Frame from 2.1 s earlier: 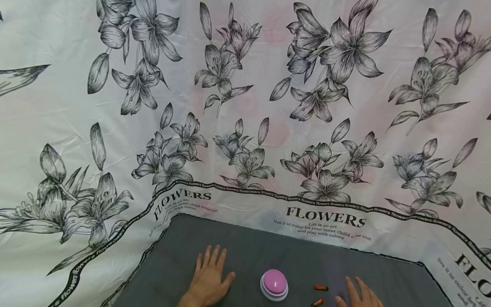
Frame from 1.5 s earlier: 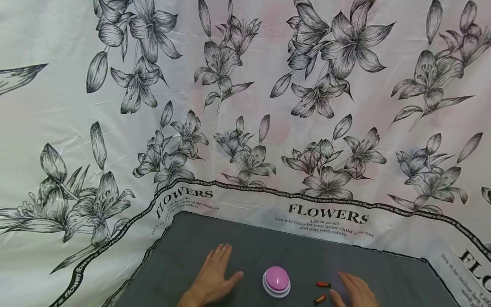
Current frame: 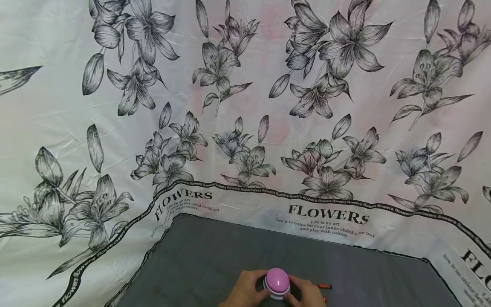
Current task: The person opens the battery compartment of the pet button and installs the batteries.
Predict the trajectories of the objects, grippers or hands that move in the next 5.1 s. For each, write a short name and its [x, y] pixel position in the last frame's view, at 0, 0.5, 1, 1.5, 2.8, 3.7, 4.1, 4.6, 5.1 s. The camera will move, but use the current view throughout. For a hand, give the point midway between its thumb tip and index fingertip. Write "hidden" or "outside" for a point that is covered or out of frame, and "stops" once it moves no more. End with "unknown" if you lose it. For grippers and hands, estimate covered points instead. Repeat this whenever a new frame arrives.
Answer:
pink and white pet button: [277, 283] [276, 271] [277, 263] [274, 267] [270, 290] [265, 290] stops
white battery cover: hidden hidden [277, 262] [275, 259] [271, 282] [268, 282] stops
left hand: [275, 281] [271, 268] [270, 257] [270, 260] [265, 286] stops
right hand: [288, 284] [288, 275] [292, 262] [290, 264] [284, 289] [271, 281] [271, 281] [272, 282] [268, 279]

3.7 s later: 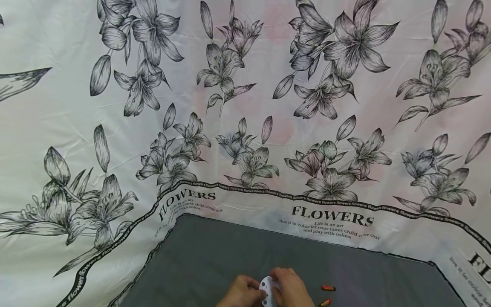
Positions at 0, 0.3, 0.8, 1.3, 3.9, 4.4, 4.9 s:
right hand: [274, 282] [274, 283] [275, 283] [271, 280] [330, 286] unknown

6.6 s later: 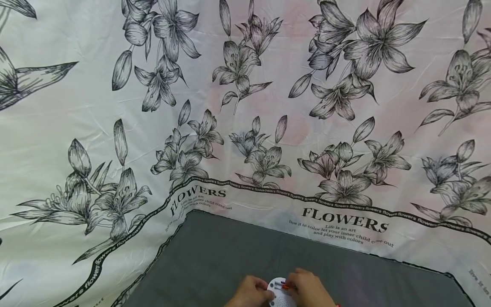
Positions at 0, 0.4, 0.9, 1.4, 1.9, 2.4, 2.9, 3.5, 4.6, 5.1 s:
right hand: [289, 288] [286, 288] [288, 285] [295, 285] [294, 286] [293, 287] [292, 287] [301, 282] [334, 300] unknown

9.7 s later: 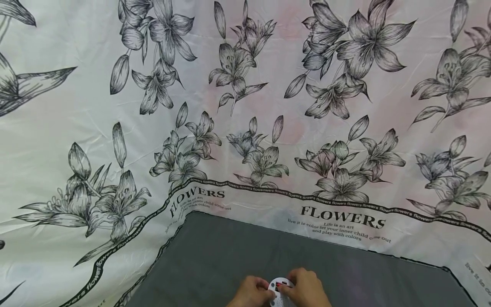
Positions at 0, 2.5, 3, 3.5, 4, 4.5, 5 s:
white battery cover: hidden hidden hidden [335, 297] [315, 285] [294, 280] [283, 282]

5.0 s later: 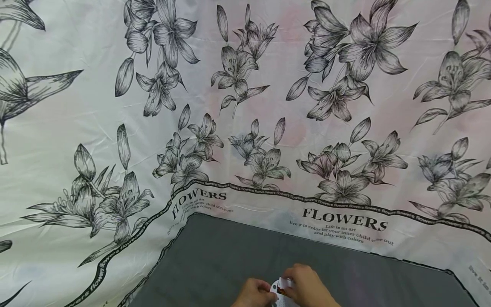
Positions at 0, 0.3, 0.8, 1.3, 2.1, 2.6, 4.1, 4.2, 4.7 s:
pink and white pet button: [283, 297] [282, 298] [282, 297] [282, 296] [283, 296] [285, 296] [285, 291] [286, 289] [287, 282]
left hand: [277, 292] [277, 291] [277, 292] [277, 292] [277, 292] [278, 293] [278, 286] [278, 283] [279, 272]
right hand: [287, 283] [284, 284] [285, 284] [288, 285] [291, 285] [302, 294] [302, 295] [302, 292] [302, 277]

